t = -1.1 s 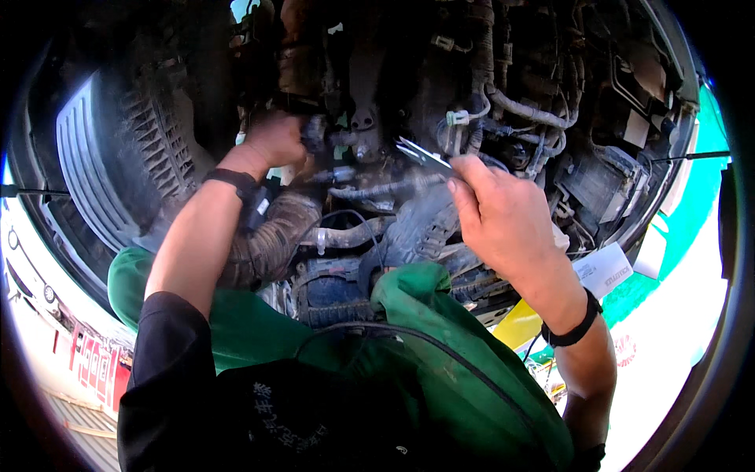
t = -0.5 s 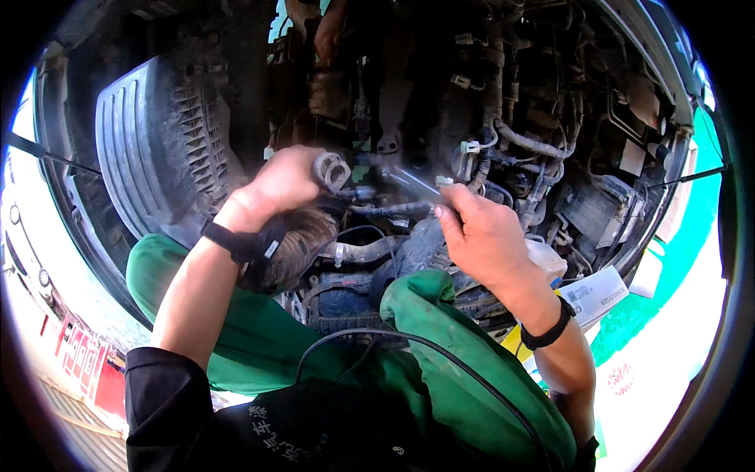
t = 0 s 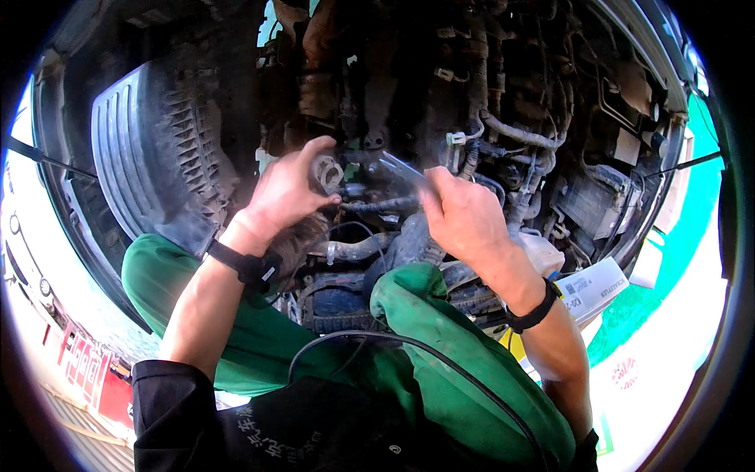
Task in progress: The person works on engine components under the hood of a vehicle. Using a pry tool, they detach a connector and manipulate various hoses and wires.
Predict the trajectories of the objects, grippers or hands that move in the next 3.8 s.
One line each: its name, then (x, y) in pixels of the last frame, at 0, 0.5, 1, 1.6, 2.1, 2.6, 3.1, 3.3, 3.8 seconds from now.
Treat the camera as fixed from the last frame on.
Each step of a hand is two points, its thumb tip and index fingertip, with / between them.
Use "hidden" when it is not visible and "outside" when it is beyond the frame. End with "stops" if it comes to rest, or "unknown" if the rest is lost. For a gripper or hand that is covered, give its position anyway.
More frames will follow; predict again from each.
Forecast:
flat metal pry tool: (409, 173) (432, 169) (454, 178) (456, 185) (462, 175) (439, 243) (450, 207) (630, 181) hidden
dark rubber hose with round connector end: (326, 175) (293, 125) hidden hidden hidden (282, 163) (282, 163) (282, 163) hidden
left hand: (330, 195)/(331, 143) (306, 136)/(288, 106) (310, 115)/(299, 80) (316, 127)/(316, 122) (312, 151)/(294, 134) (387, 290)/(369, 280) (377, 262)/(372, 249) (349, 221)/(346, 215) (162, 114)/(191, 92)
right hand: (427, 193)/(434, 185) (444, 187)/(453, 182) (465, 196)/(470, 189) (467, 201)/(472, 191) (474, 201)/(478, 183) (451, 261)/(451, 242) (475, 237)/(471, 205) (622, 213)/(638, 188) (586, 374)/(595, 359)

